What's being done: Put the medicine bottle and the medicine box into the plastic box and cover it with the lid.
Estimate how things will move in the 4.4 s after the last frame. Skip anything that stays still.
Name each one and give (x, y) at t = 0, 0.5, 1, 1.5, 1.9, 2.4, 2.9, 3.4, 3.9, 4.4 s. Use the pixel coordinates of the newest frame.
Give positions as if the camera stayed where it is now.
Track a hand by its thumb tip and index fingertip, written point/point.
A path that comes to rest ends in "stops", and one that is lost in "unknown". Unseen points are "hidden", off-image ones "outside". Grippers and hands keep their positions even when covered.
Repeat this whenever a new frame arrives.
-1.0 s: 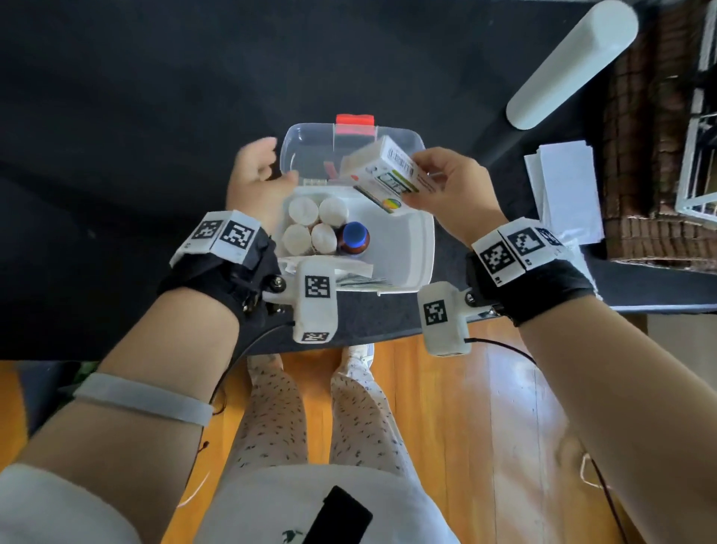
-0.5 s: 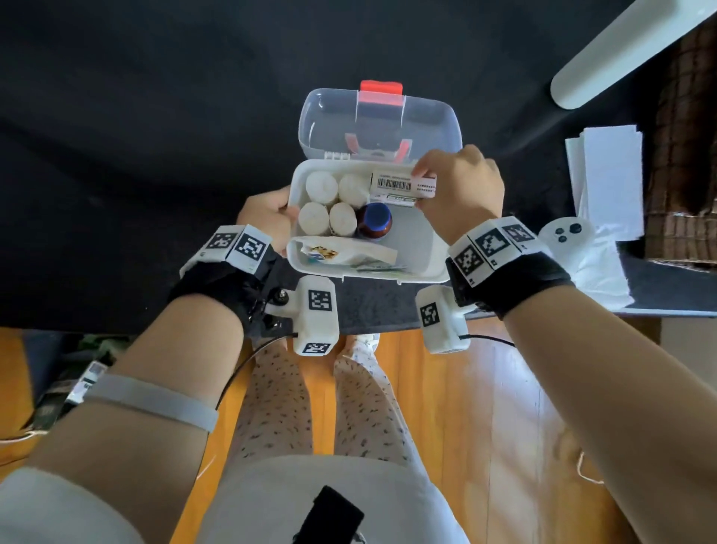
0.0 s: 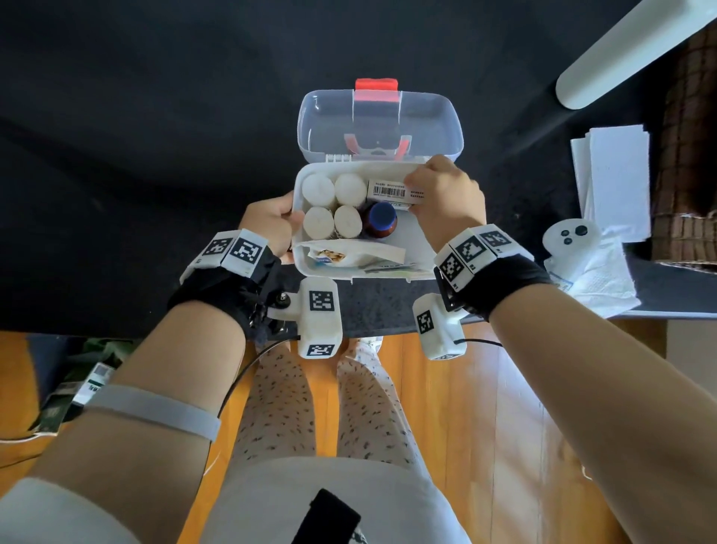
white medicine carton with barcode: (395, 193) (395, 192) (398, 192) (417, 173) (417, 173) (417, 173) hidden hidden hidden hidden
clear plastic box lid with red handle and latch: (380, 125) (380, 125) (380, 125) (391, 118) (396, 49) (400, 133) (386, 196) (386, 193) (383, 181) (384, 179)
left hand: (303, 218)/(325, 195) (302, 213)/(323, 193) (303, 218)/(318, 193) (314, 99)/(325, 123) (276, 25)/(278, 50) (255, 84)/(292, 99) (320, 221)/(284, 165) (317, 222)/(285, 162) (312, 207)/(282, 149) (312, 206)/(281, 151)
right hand: (425, 201)/(411, 183) (411, 207)/(406, 202) (425, 206)/(402, 209) (466, 159)/(474, 143) (507, 51)/(503, 59) (546, 72)/(495, 113) (420, 212)/(458, 161) (388, 245)/(448, 162) (384, 251)/(443, 149) (394, 236)/(443, 153)

